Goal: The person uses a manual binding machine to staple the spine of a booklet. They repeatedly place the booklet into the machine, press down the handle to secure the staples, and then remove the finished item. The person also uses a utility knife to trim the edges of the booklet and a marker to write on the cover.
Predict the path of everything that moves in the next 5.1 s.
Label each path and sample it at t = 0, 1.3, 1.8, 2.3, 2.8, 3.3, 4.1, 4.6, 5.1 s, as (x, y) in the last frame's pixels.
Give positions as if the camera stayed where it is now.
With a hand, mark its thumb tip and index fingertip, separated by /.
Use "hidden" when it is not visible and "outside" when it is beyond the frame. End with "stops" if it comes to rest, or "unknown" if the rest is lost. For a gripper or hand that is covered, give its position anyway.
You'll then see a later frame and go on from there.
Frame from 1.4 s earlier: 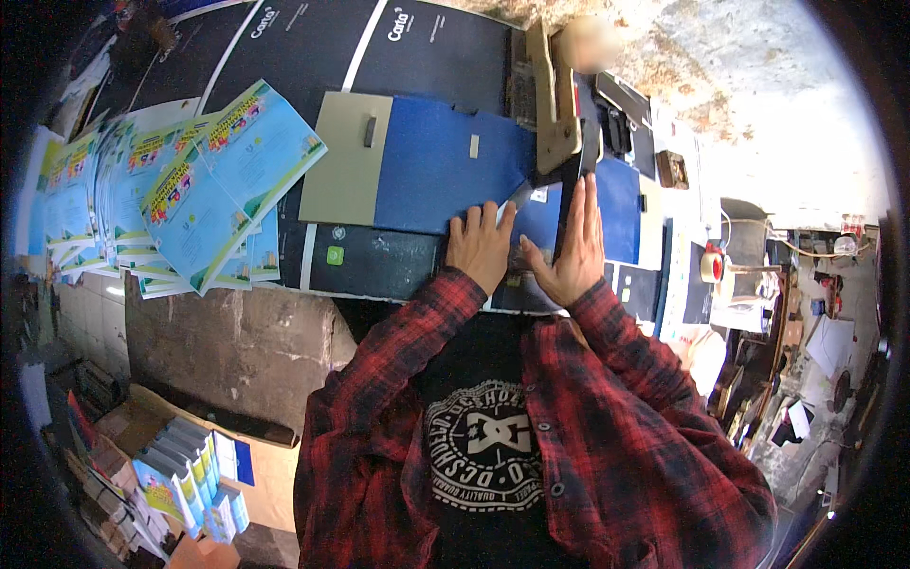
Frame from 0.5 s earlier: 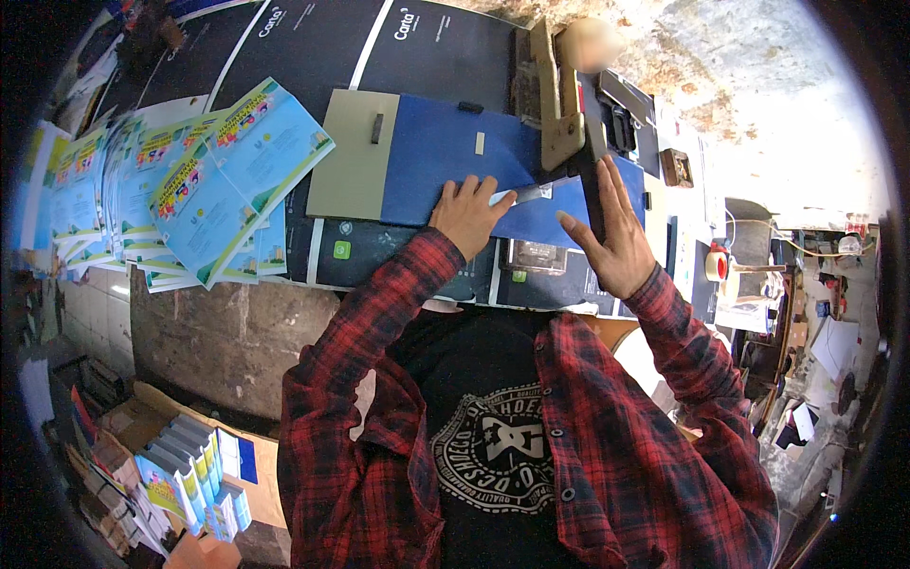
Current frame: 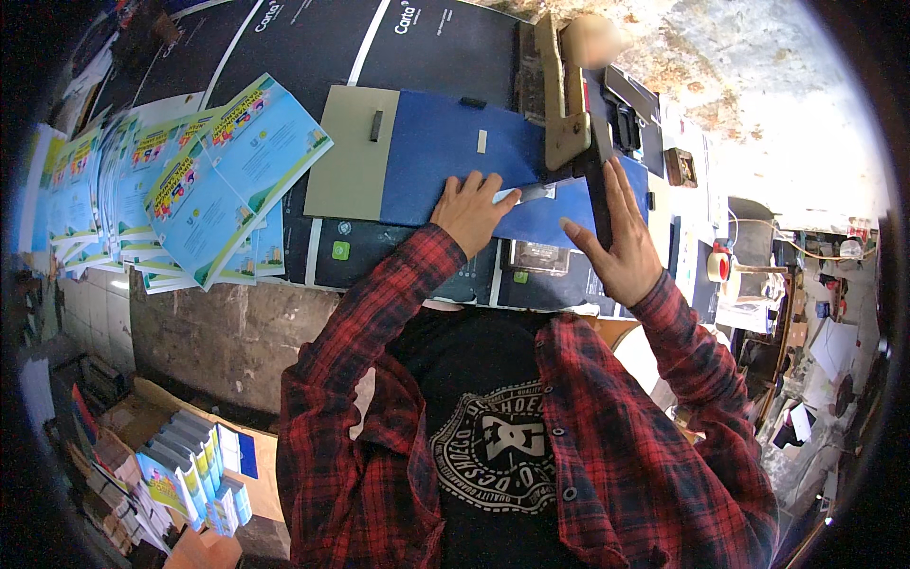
utility knife: (512, 195) (511, 199) (427, 222) (428, 234) (429, 235) (417, 252) (417, 258) (426, 253) (512, 204)
heavy-duty stapler lever handle: (604, 196) (631, 193) stops
left hand: (482, 215)/(517, 192) (479, 218)/(513, 198) (410, 254)/(424, 217) (411, 265)/(423, 227) (411, 268)/(422, 230) (403, 283)/(410, 247) (405, 289)/(410, 256) (416, 281)/(428, 246) (503, 230)/(516, 199)
right hand: (569, 228)/(615, 161) (622, 187)/(620, 155) (547, 212)/(569, 183) (506, 225)/(526, 185) (482, 225)/(514, 177) (523, 215)/(550, 181) (523, 211)/(547, 184) (556, 209)/(580, 188) (749, 184)/(756, 154)

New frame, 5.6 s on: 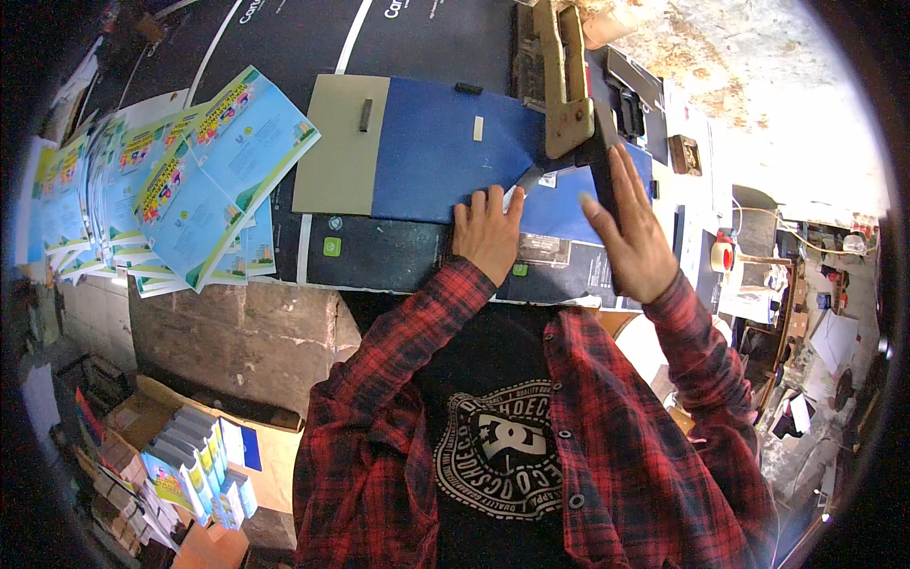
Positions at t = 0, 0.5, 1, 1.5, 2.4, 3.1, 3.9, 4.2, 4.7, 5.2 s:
utility knife: (515, 192) (518, 194) (514, 191) (475, 214) (352, 270) (412, 176) (319, 234) (383, 243) (347, 285) (356, 266)
heavy-duty stapler lever handle: (607, 185) (589, 186) (644, 184) stops
left hand: (506, 221)/(519, 189) (511, 224)/(519, 193) (501, 222)/(516, 189) (462, 251)/(473, 214) (355, 301)/(348, 266) (405, 210)/(409, 170) (327, 264)/(314, 230) (387, 276)/(378, 237) (353, 316)/(340, 283) (363, 299)/(351, 264)
right hand: (588, 204)/(618, 148) (538, 229)/(604, 165) (655, 158)/(632, 129) (532, 207)/(552, 172) (475, 201)/(495, 151) (488, 250)/(475, 221) (632, 258)/(623, 251) (704, 161)/(703, 160) (692, 185)/(691, 184) (492, 239)/(500, 211)

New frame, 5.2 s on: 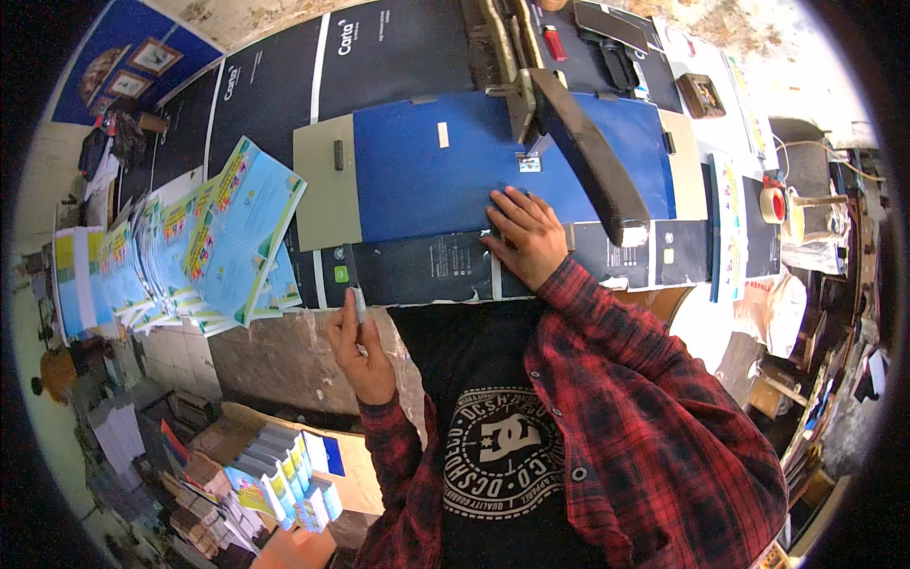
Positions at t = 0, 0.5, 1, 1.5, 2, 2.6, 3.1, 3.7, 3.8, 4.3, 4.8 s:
utility knife: (357, 292) (348, 298) (350, 303) (354, 297) (434, 251) (518, 304) (577, 268) (590, 296) (588, 297) (575, 308) (528, 292)
light blue printed booklet: (246, 230) (246, 230) (246, 230) (246, 230) (246, 230) (246, 230) (266, 213) (132, 282) (111, 281) (399, 214) (388, 207)
left hand: (368, 319)/(352, 290) (359, 324)/(344, 295) (360, 326)/(345, 298) (364, 323)/(349, 292) (431, 291)/(422, 252) (524, 329)/(503, 308) (215, 278)/(224, 298) (139, 306)/(135, 295) (138, 311)/(131, 299) (513, 330)/(476, 292) (356, 263)/(366, 263)
right hand: (491, 239)/(490, 210) (489, 236)/(482, 219) (567, 227)/(564, 217) (721, 77)/(730, 85) (611, 355)/(603, 336) (513, 288)/(476, 278) (571, 231)/(545, 248) (579, 289)/(559, 288) (578, 292)/(559, 292) (563, 317)/(559, 314) (515, 291)/(500, 286)

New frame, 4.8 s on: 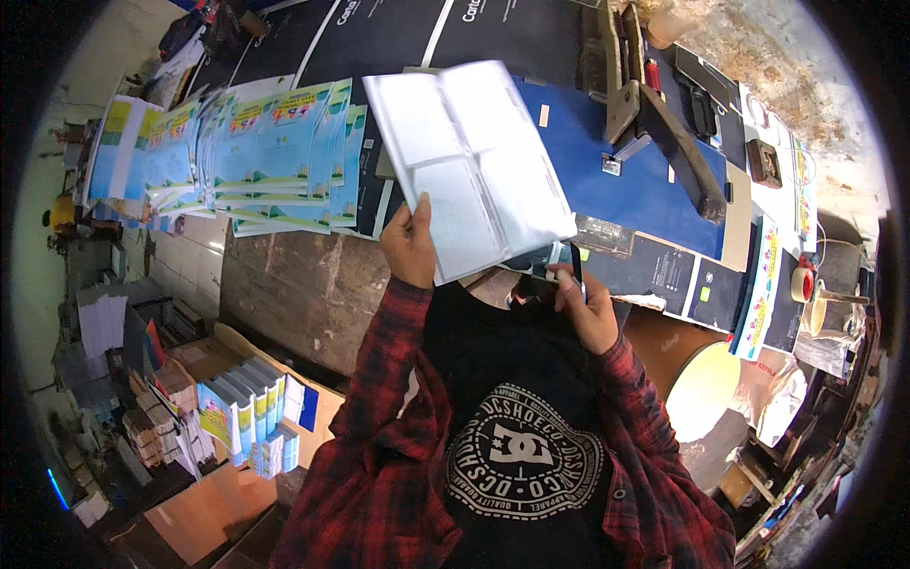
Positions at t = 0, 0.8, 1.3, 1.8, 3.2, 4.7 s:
utility knife: (579, 279) (543, 153) (534, 145) (523, 130) (512, 142) (515, 125)
light blue printed booklet: (469, 164) (440, 165) (438, 173) (466, 196) stops
left hand: (426, 202)/(433, 207) (512, 179)/(484, 121) (519, 172)/(494, 117) (519, 168)/(475, 122) (511, 174)/(477, 116) unknown
right hand: (569, 273)/(553, 268) (531, 147)/(549, 152) (518, 139)/(544, 151) (523, 139)/(519, 124) (522, 156)/(509, 129) (508, 129)/(520, 125)

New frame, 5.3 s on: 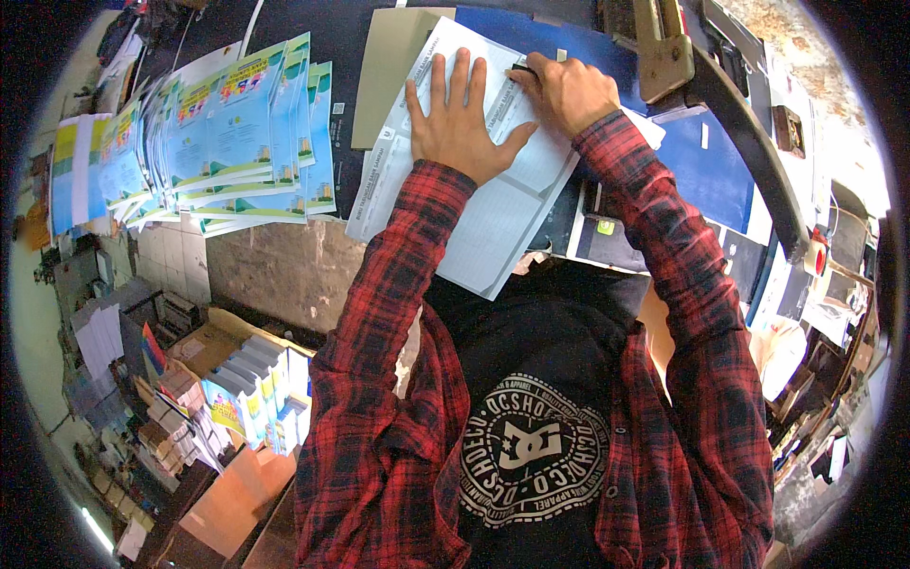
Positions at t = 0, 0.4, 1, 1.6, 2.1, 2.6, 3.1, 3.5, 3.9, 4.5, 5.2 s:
utility knife: (526, 70) (523, 71) (520, 70) (535, 76) (515, 79) (578, 121) (648, 182) (680, 298) (688, 265) (599, 124) (562, 102)
light blue printed booklet: (466, 159) (466, 159) (466, 159) (466, 159) (466, 159) (466, 159) (478, 160) (450, 142) (389, 95) (468, 119) (469, 119)
right hand: (513, 76)/(535, 69) (509, 75)/(528, 70) (511, 77)/(525, 68) (526, 80)/(553, 82) (510, 86)/(525, 79) (533, 68)/(534, 59) (644, 181)/(647, 211) (681, 298)/(669, 321) (687, 261)/(677, 288) (603, 150)/(600, 113) (573, 118)/(563, 82)

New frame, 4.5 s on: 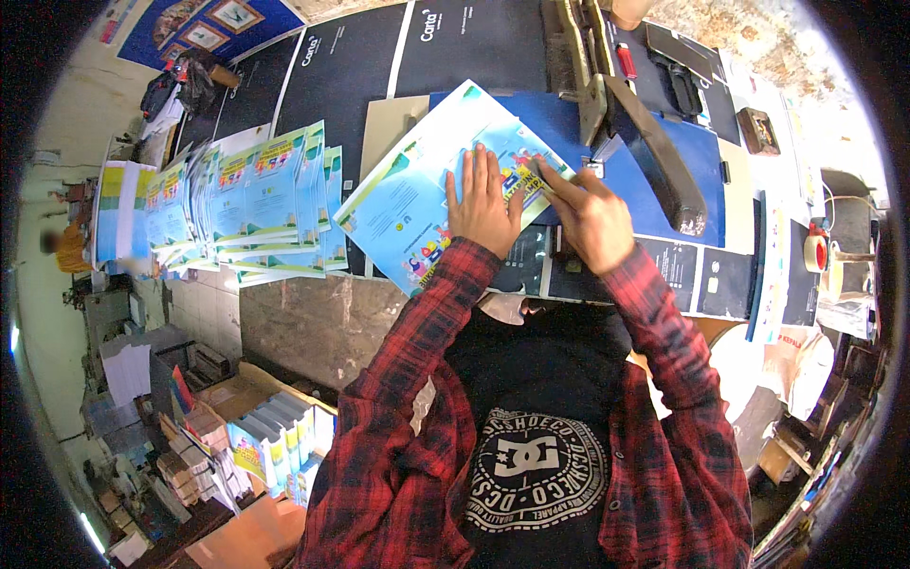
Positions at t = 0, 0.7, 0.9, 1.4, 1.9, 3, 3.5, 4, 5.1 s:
utility knife: (546, 175) (522, 162) (538, 165) (530, 184) hidden (520, 161) (523, 148) hidden (584, 263)
light blue printed booklet: (448, 188) (448, 188) (448, 188) (445, 187) (454, 192) (465, 219) stops
left hand: (518, 193)/(487, 153) (521, 193)/(488, 153) (518, 192)/(487, 153) (488, 146)/(480, 145) (478, 149)/(472, 149) (463, 145)/(458, 144) outside (776, 110)/(771, 95) (358, 291)/(352, 298)
right hand: (554, 197)/(544, 165) (535, 175)/(520, 145) (550, 185)/(543, 150) (548, 211)/(549, 198) (538, 199)/(554, 176) (527, 179)/(537, 159) (527, 176)/(539, 153) (506, 181)/(516, 152) (577, 282)/(585, 250)

